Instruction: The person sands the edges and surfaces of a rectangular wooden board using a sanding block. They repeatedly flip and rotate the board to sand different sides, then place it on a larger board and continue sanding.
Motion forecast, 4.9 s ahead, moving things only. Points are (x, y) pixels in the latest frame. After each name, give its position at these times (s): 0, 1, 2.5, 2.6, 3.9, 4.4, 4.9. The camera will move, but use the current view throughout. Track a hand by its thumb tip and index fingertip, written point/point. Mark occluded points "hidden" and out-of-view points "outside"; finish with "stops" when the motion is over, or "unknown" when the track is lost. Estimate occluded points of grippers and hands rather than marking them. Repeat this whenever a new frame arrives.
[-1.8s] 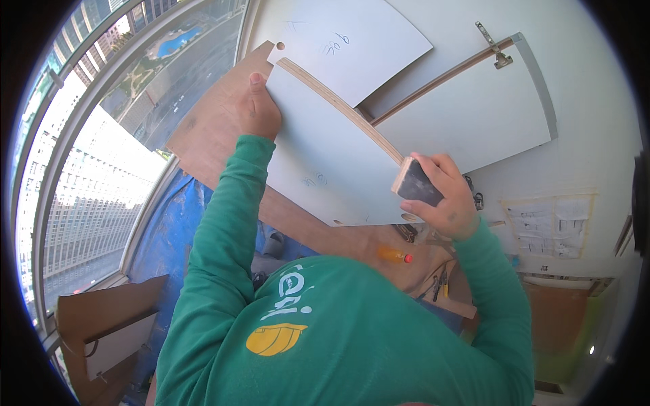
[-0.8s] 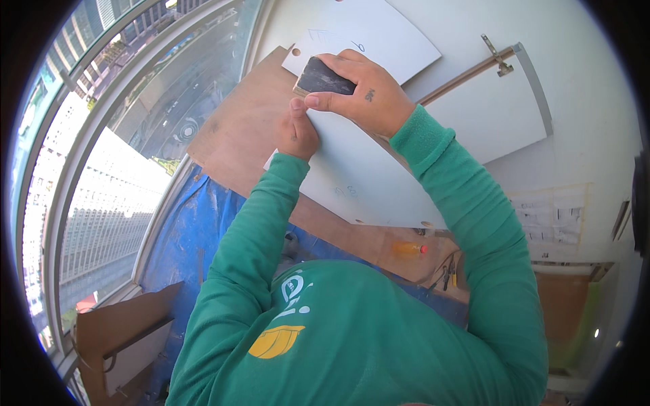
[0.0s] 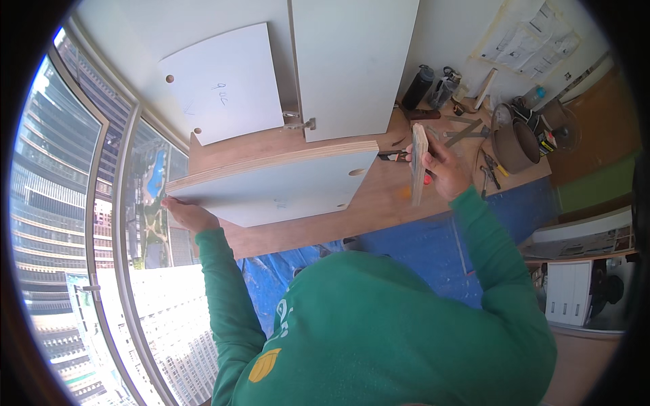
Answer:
white and dark brown plywood board: (279, 185) (279, 191) (285, 197) (285, 198) (278, 194) (277, 192) (276, 189)
wooden sanding block with black sandpaper: (418, 162) (357, 135) (334, 146) (332, 147) (303, 151) (290, 150) (304, 145)
right hand: (424, 153)/(416, 129) (366, 151)/(339, 129) (355, 162)/(324, 139) (352, 162)/(322, 139) (328, 165)/(293, 147) (312, 164)/(277, 147) (323, 161)/(288, 142)

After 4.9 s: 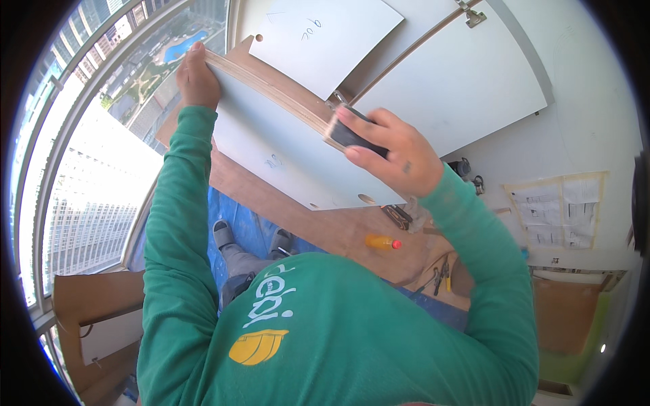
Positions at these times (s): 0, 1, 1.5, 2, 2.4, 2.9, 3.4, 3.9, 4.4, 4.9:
white and dark brown plywood board: (284, 144) (288, 147) (279, 154) (272, 151) (275, 147) (275, 144) (279, 142) (280, 144) (282, 142) (288, 144)
wooden sanding block with black sandpaper: (361, 134) (409, 174) (365, 155) (351, 145) (302, 91) (297, 84) (302, 83) (306, 93) (282, 74) (261, 63)
left hand: (193, 47)/(209, 55) (193, 49)/(208, 63) (192, 51)/(209, 63) (196, 51)/(214, 64) (200, 48)/(220, 57) (198, 46)/(223, 52) (200, 43)/(223, 46) (199, 44)/(219, 53) (203, 42)/(223, 52) (205, 40)/(225, 47)
right hand: (362, 162)/(351, 119) (394, 182)/(395, 137) (340, 157)/(344, 106) (322, 143)/(331, 95) (283, 103)/(298, 64) (279, 95)/(294, 59) (293, 100)/(303, 62) (304, 112)/(309, 69) (277, 93)/(282, 51) (260, 82)/(267, 43)

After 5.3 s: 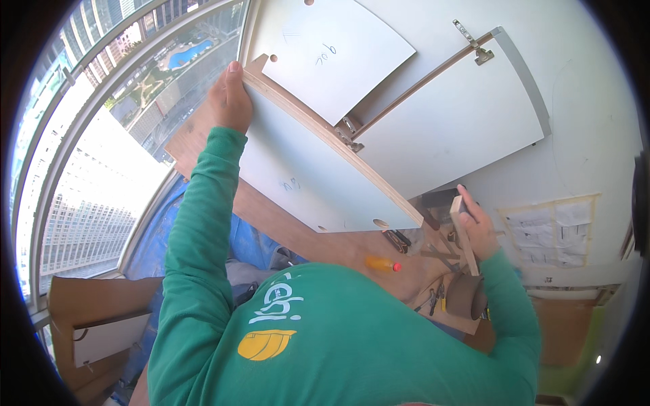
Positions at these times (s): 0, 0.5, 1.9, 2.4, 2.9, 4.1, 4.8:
white and dark brown plywood board: (310, 167) (308, 177) (288, 179) (291, 179) (292, 172) (295, 161) (303, 165)
wooden sanding block with black sandpaper: (463, 228) (384, 175) (288, 104) (309, 113) (299, 106) (256, 53) (282, 73)
left hand: (232, 63)/(248, 74) (217, 89)/(244, 95) (221, 98)/(248, 114) (231, 92)/(254, 111) (236, 88)/(261, 106) (240, 83)/(265, 100) (241, 82)/(265, 101)
right hand: (452, 217)/(456, 183) (370, 186)/(374, 145) (253, 102)/(280, 75) (269, 106)/(301, 81) (264, 101)/(288, 74) (241, 65)/(269, 45) (262, 81)/(287, 59)

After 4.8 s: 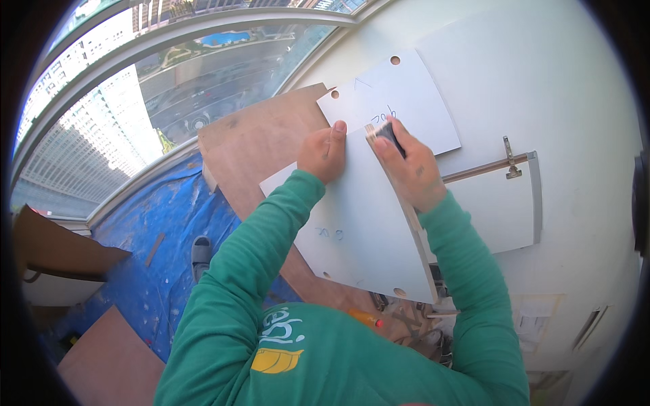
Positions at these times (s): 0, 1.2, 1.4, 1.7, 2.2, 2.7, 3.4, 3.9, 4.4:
white and dark brown plywood board: (361, 223) (358, 224) (358, 223) (358, 225) (355, 224) (359, 225) (347, 226) (356, 247) (392, 239)
wooden sanding block with black sandpaper: (391, 142) (402, 192) (375, 123) (406, 199) (404, 193) (364, 125) (424, 317) (363, 299) (335, 269)
left hand: (340, 122)/(343, 147) (339, 126)/(338, 149) (338, 124)/(340, 145) (338, 126)/(338, 147) (335, 125)/(341, 142) (328, 122)/(335, 140) (339, 102)/(337, 106) (378, 178)/(365, 164) (399, 285)/(406, 267)
right hand: (381, 145)/(392, 127) (385, 190)/(393, 149) (360, 131)/(371, 106) (387, 196)/(398, 153) (391, 201)/(403, 156) (358, 150)/(370, 111) (439, 325)/(423, 283) (368, 286)/(368, 274) (327, 269)/(347, 259)

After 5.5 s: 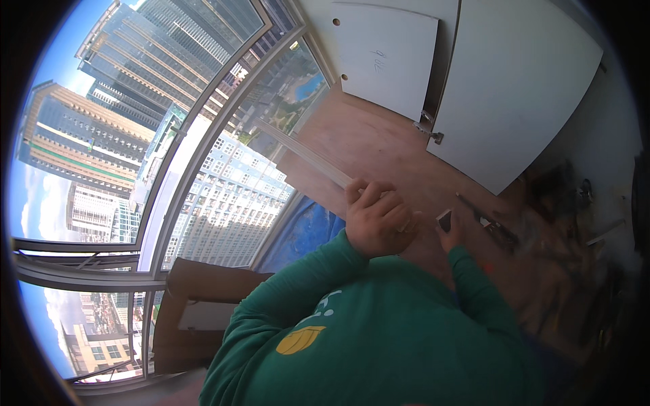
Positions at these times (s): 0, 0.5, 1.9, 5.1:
white and dark brown plywood board: (330, 173) (298, 199) (291, 183) (381, 176)
wooden sanding block with black sandpaper: (445, 221) (446, 230) (444, 232) (465, 255)
left hand: (413, 215)/(400, 219) (252, 224)/(233, 202) (253, 154)/(225, 143) (328, 177)/(338, 133)
right hand: (438, 228)/(453, 206) (437, 236)/(453, 213) (435, 240)/(448, 215) (453, 258)/(477, 242)

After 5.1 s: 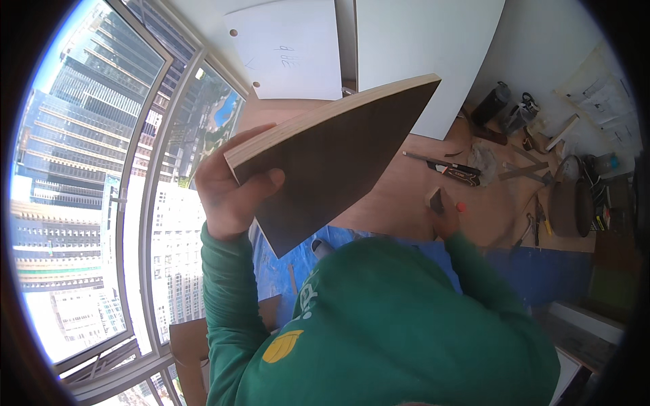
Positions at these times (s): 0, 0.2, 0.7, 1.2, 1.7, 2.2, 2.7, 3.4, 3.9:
white and dark brown plywood board: (325, 157) (331, 150) (315, 151) (286, 153) (271, 178) (274, 176) (274, 190) (270, 175) (261, 180)
wooden sanding block with black sandpaper: (436, 202) (439, 208) (438, 205) (373, 102) (264, 107) (252, 109) (240, 124) (279, 122) (284, 118)
left hand: (272, 179)/(266, 131) (283, 159)/(290, 112) (273, 148)/(283, 106) (257, 130)/(239, 114) (249, 139)/(231, 119) (252, 135)/(231, 121) (242, 149)/(221, 131) (220, 177)/(194, 165) (210, 199)/(184, 189)
right hand: (425, 209)/(441, 186) (427, 213)/(444, 191) (426, 211)/(440, 186) (366, 131)/(357, 75) (271, 140)/(238, 84) (265, 134)/(223, 86) (254, 151)/(210, 108) (284, 143)/(254, 107) (289, 142)/(256, 108)

